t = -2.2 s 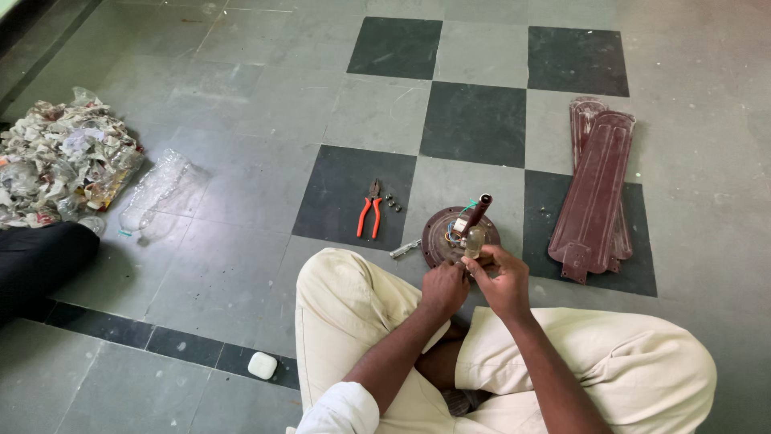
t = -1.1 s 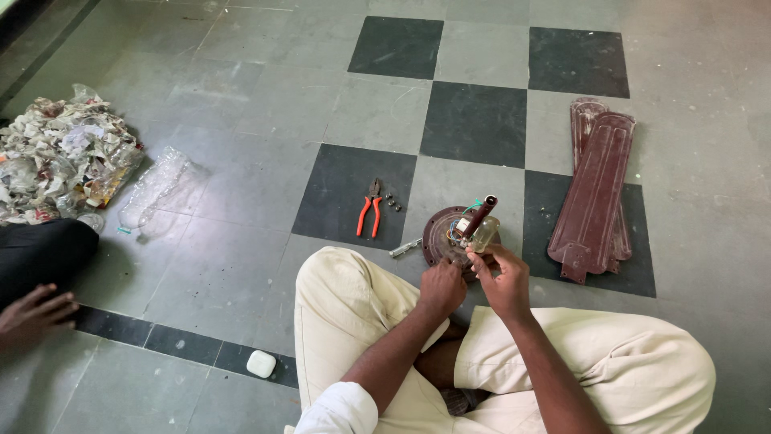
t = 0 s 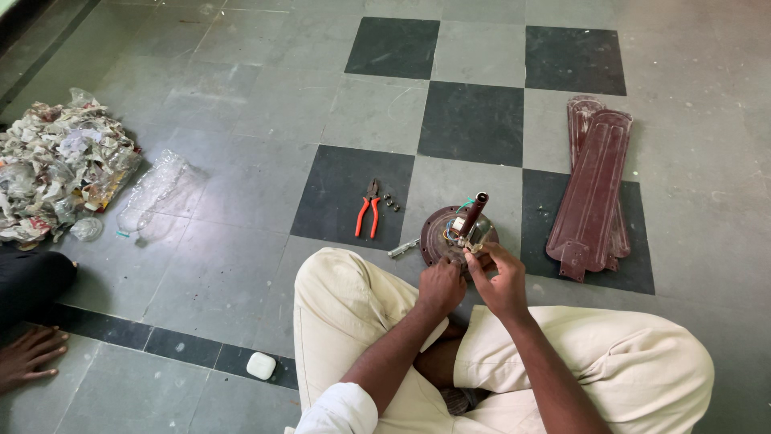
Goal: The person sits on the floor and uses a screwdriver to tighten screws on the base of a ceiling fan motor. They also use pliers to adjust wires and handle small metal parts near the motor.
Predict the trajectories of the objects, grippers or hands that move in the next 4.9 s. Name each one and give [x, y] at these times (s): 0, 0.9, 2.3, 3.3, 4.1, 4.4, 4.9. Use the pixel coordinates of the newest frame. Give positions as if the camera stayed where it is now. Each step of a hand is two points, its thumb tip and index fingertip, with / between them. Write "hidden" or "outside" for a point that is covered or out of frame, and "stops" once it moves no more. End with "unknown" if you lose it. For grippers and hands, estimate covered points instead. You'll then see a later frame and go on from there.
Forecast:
clear-handled screwdriver: [471, 247] [472, 248] [512, 244] [476, 256] [472, 281] [454, 278] [417, 270]
left hand: [461, 278]/[454, 272] [461, 278]/[455, 273] [460, 272]/[455, 267] [464, 257]/[471, 257] [530, 288]/[525, 283] [498, 266]/[492, 272] [361, 253]/[367, 241]
right hand: [469, 256]/[470, 247] [470, 255]/[473, 248] [503, 245]/[503, 239] [471, 262]/[478, 255] [461, 284]/[466, 276] [488, 268]/[473, 274] [458, 284]/[461, 272]

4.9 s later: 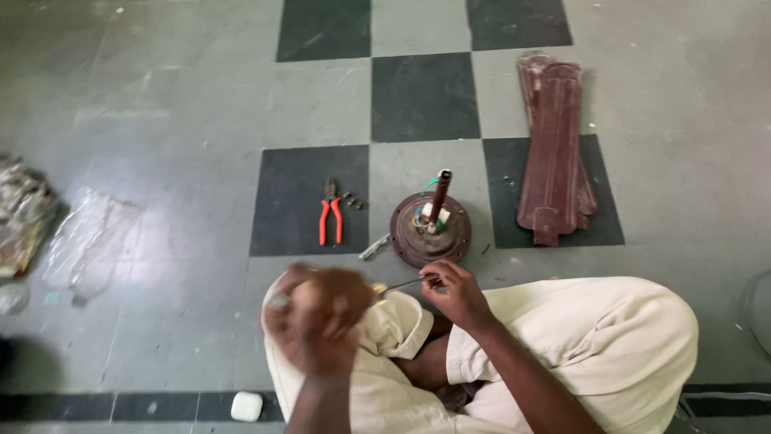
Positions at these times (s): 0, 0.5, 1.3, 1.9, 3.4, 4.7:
clear-handled screwdriver: [378, 289] [292, 256] [334, 226] [336, 224] [336, 224] [423, 269]
small metal screw: hidden hidden [498, 204] [501, 203] [502, 203] [524, 185]
left hand: [307, 304]/[312, 286] [238, 249]/[255, 261] [309, 210]/[315, 224] [311, 208]/[318, 222] [311, 207]/[318, 221] [424, 265]/[424, 274]
right hand: [425, 284]/[426, 272] [487, 200]/[489, 193] [500, 204]/[503, 199] [502, 204]/[504, 201] [504, 203]/[504, 201] [435, 306]/[438, 273]

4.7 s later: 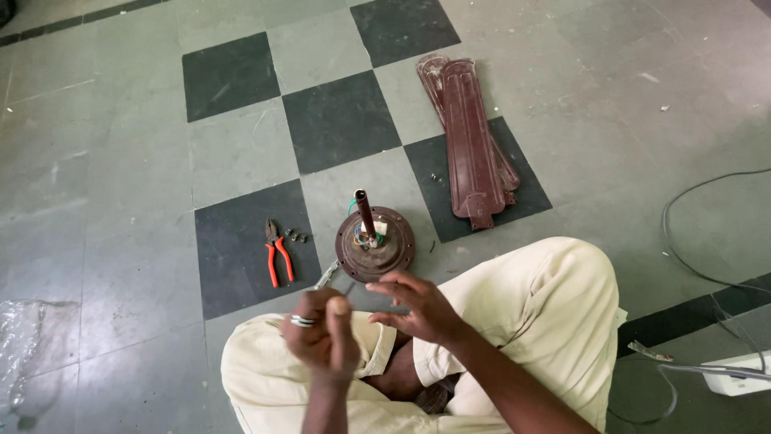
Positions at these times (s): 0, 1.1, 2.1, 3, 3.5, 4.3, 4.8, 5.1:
clear-handled screwdriver: [339, 300] [437, 227] [438, 225] [412, 218] [398, 235] [395, 241] [389, 243] [386, 246]
maroon ceiling fan motor: [375, 244] [370, 244] [371, 243] [378, 239] [376, 232] [385, 227] stops
left hand: [336, 297]/[342, 304] [386, 276]/[353, 259] [385, 272]/[351, 259] [382, 267]/[351, 258] [387, 265]/[360, 262] [393, 260]/[378, 247] [377, 255]/[371, 250] [376, 256]/[370, 250]
right hand: [375, 322]/[371, 288] [427, 232]/[426, 225] [430, 227]/[428, 222] [401, 234]/[410, 224] [390, 248]/[397, 239] [383, 252]/[385, 240] [385, 250]/[392, 234] [382, 254]/[390, 235]

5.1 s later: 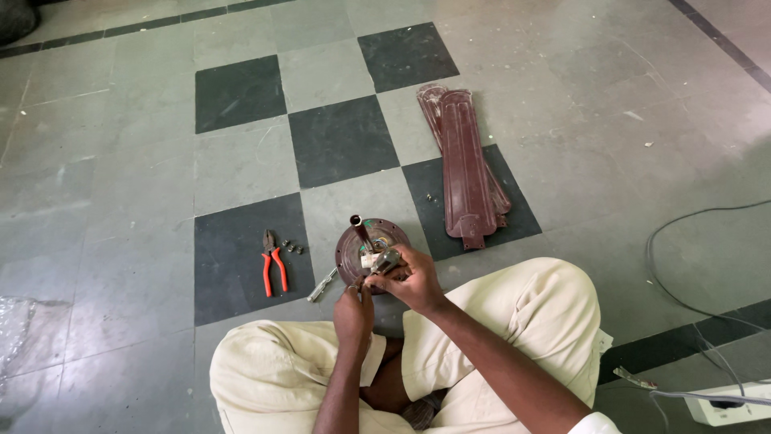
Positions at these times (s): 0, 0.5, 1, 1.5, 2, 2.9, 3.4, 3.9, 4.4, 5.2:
clear-handled screwdriver: [375, 271] [372, 271] [375, 268] [373, 264] [357, 261] [356, 265] [366, 255] [416, 294] [392, 301] [387, 299]
maroon ceiling fan motor: [372, 253] [361, 264] [342, 278] [353, 269] [361, 267] [353, 266] [354, 263] [355, 269] stops
left hand: [366, 284]/[360, 278] [375, 294]/[352, 280] [366, 295]/[340, 280] [352, 300]/[339, 280] [342, 290]/[341, 283] [327, 286]/[343, 285] [348, 282]/[337, 273] [345, 291]/[345, 287] [343, 287]/[338, 280] [346, 283]/[337, 278]
right hand: [371, 279]/[380, 260] [375, 277]/[370, 261] [373, 275]/[375, 255] [375, 274]/[380, 254] [350, 269]/[360, 246] [352, 271]/[357, 248] [367, 261]/[363, 238] [407, 300]/[405, 283] [385, 306]/[381, 298] [378, 307]/[374, 298]

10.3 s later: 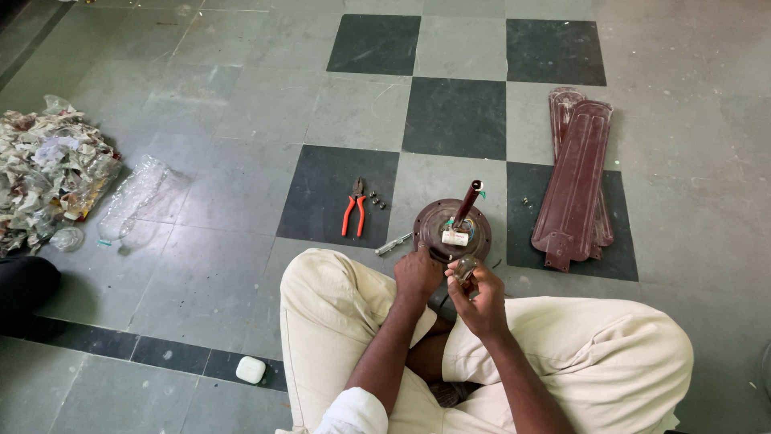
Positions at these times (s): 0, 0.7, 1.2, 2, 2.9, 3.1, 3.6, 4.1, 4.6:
clear-handled screwdriver: [461, 274] [462, 274] [463, 270] [456, 263] [492, 240] [497, 247] [499, 267] [497, 288] [501, 279]
right hand: [451, 277]/[451, 268] [450, 277]/[452, 266] [449, 272]/[452, 266] [449, 275]/[449, 268] [483, 239]/[490, 236] [487, 249]/[492, 242] [494, 285]/[495, 276] [496, 313]/[506, 302] [504, 305]/[502, 304]

